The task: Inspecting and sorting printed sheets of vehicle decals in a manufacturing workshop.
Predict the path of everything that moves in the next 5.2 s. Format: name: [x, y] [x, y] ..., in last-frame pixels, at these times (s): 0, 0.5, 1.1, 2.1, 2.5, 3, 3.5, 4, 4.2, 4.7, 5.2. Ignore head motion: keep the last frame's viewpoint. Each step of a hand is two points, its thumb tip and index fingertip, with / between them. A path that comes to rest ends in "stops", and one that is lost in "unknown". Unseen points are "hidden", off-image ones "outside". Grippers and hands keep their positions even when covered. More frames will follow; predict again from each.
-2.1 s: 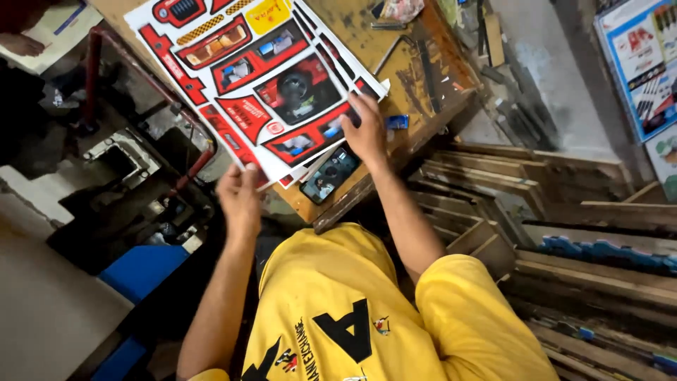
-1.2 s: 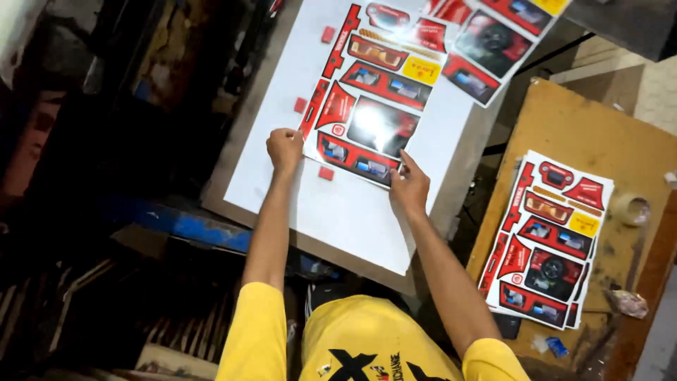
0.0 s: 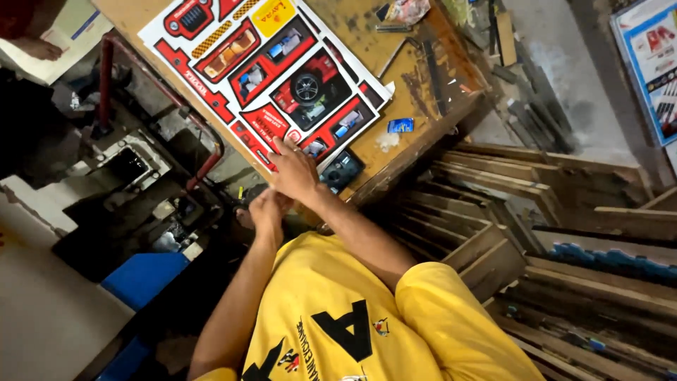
red vehicle decal sheet: [262, 66] [217, 91] outside hidden hidden hidden outside hidden hidden hidden hidden
red vehicle decal sheet: hidden [322, 50] [322, 50] [322, 50] [254, 66] [230, 112] outside outside stops
red vehicle decal sheet: hidden hidden hidden hidden hidden [313, 50] [313, 50] [313, 50] [313, 50] [313, 50] [248, 77]
left hand: [277, 186]/[285, 189] [216, 190]/[219, 176] [25, 279]/[39, 275] [229, 256]/[230, 248] [266, 180]/[277, 182] [213, 198]/[216, 186] [26, 283]/[51, 280] [36, 303]/[38, 305] outside [242, 237]/[244, 231] [250, 171]/[257, 165]
right hand: [274, 173]/[270, 152] [321, 144]/[322, 120] [87, 210]/[68, 184] [270, 180]/[263, 150] [271, 170]/[265, 149] [317, 148]/[317, 129] [79, 187]/[61, 166] [50, 247]/[11, 243] [159, 200]/[138, 188] [264, 183]/[256, 155] [315, 133]/[318, 113]

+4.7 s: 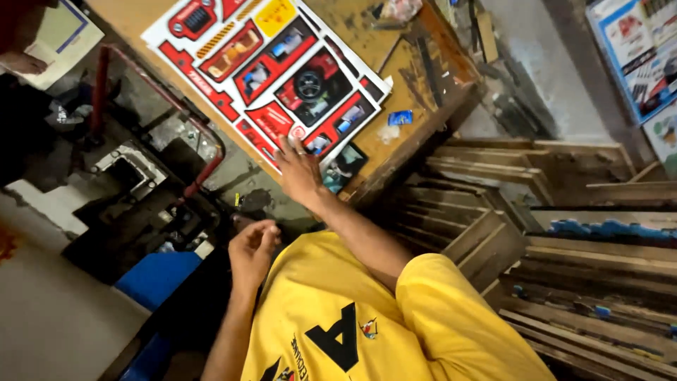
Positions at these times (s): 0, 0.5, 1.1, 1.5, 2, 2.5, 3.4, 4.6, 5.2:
red vehicle decal sheet: [270, 66] [269, 70] outside outside outside hidden hidden hidden hidden
red vehicle decal sheet: hidden hidden [271, 76] [271, 76] [271, 76] [271, 76] [248, 82] hidden hidden
red vehicle decal sheet: hidden hidden hidden hidden hidden hidden hidden [251, 89] [269, 62]
left hand: [272, 228]/[273, 223] [274, 163]/[280, 158] [64, 304]/[84, 291] [39, 281]/[48, 280] outside/[45, 366] [306, 287]/[312, 273] [253, 165]/[254, 150] [84, 346]/[101, 340] [279, 199]/[284, 198]
right hand: [286, 176]/[278, 148] [336, 124]/[339, 103] [181, 172]/[166, 155] [90, 224]/[65, 202] [196, 197]/[176, 172] [282, 174]/[274, 148] [335, 112]/[339, 88] [237, 192]/[226, 167] [276, 170]/[269, 149]

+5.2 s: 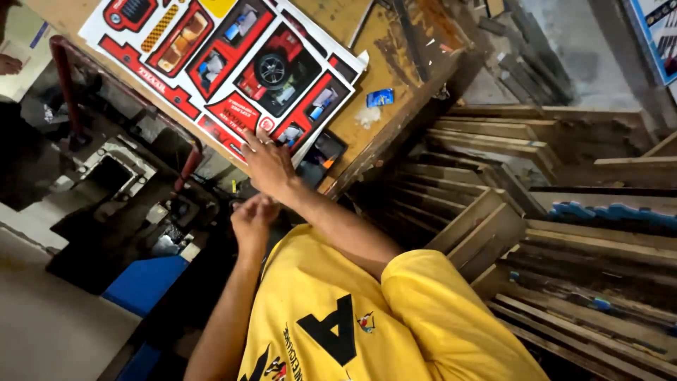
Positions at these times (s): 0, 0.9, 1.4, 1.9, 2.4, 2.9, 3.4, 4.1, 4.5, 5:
red vehicle decal sheet: [227, 55] outside outside hidden hidden hidden outside hidden hidden hidden
red vehicle decal sheet: hidden [223, 62] [223, 62] [223, 62] [223, 62] [207, 63] outside outside hidden hidden
red vehicle decal sheet: hidden hidden hidden hidden hidden hidden [196, 76] [196, 76] [196, 76] [210, 60]
left hand: [262, 198]/[268, 196] [44, 314]/[73, 310] [56, 292]/[70, 298] [139, 319]/[144, 306] [254, 214]/[258, 212] [220, 163]/[218, 149] [46, 303]/[64, 296] [16, 354]/[7, 355] [177, 275]/[177, 266] [248, 185]/[256, 184]
right hand: [256, 168]/[246, 147] [122, 205]/[107, 191] [53, 258]/[26, 253] [212, 182]/[196, 158] [249, 174]/[238, 148] [311, 99]/[313, 71] [110, 199]/[92, 182] [82, 240]/[40, 233] [239, 177]/[228, 142] [246, 165]/[234, 142]

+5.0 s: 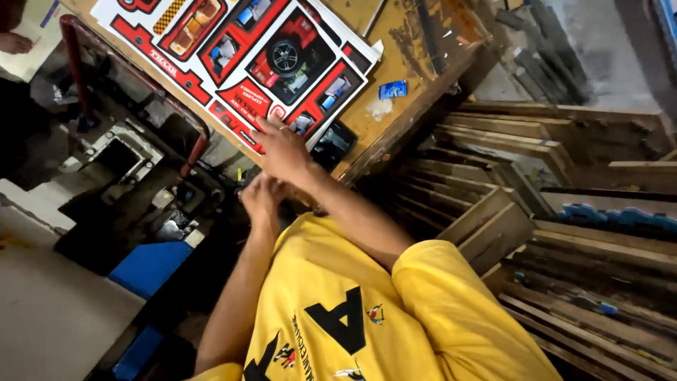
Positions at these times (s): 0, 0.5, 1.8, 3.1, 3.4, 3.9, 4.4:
red vehicle decal sheet: [238, 44] [178, 85] hidden hidden [5, 195] hidden hidden
red vehicle decal sheet: hidden [303, 34] [303, 34] [179, 89] [96, 133] outside outside
left hand: [268, 175]/[275, 174] [183, 196]/[186, 180] outside [183, 197]/[188, 187] [149, 229]/[162, 226] [106, 243]/[109, 252] [229, 199]/[240, 201]
right hand: [266, 154]/[255, 130] [300, 122]/[300, 100] [203, 198]/[179, 167] [287, 122]/[280, 98] [211, 139]/[193, 117] [136, 183]/[110, 172] [313, 101]/[309, 59]

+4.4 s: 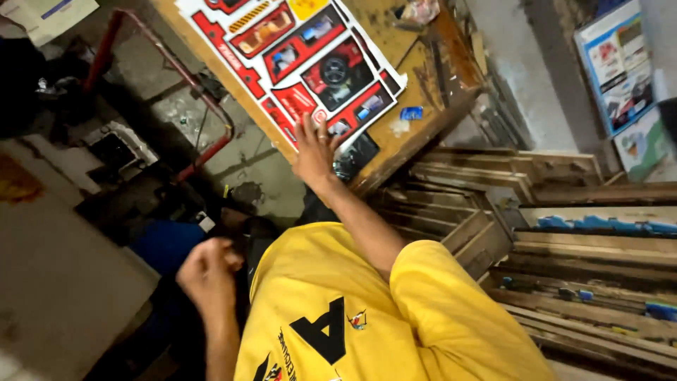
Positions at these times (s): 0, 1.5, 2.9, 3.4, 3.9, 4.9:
red vehicle decal sheet: [296, 55] outside hidden hidden outside hidden
red vehicle decal sheet: hidden [291, 44] [291, 44] [272, 48] outside hidden
left hand: [212, 243]/[222, 246] [32, 255]/[50, 248] [294, 182]/[298, 182] [276, 134]/[279, 127] [31, 256]/[52, 249] [194, 262]/[196, 259]
right hand: [296, 156]/[297, 121] [125, 148]/[105, 128] [295, 148]/[289, 131] [352, 105]/[359, 87] [146, 134]/[130, 115] [268, 150]/[260, 127]

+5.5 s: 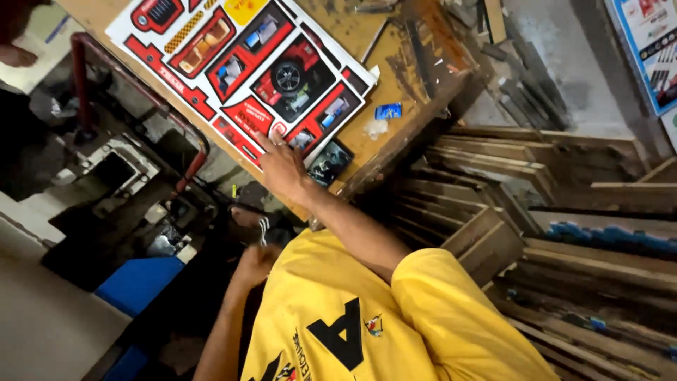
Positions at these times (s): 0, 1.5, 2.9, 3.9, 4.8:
red vehicle decal sheet: hidden [77, 188] [174, 99] outside hidden
left hand: [276, 251]/[279, 251] [36, 321]/[40, 321] [192, 192]/[182, 171] [47, 293]/[55, 298] [254, 215]/[258, 212]
right hand: [267, 164]/[265, 160] [52, 269]/[10, 270] [308, 128]/[310, 112] [43, 259]/[23, 259] [255, 170]/[245, 151]

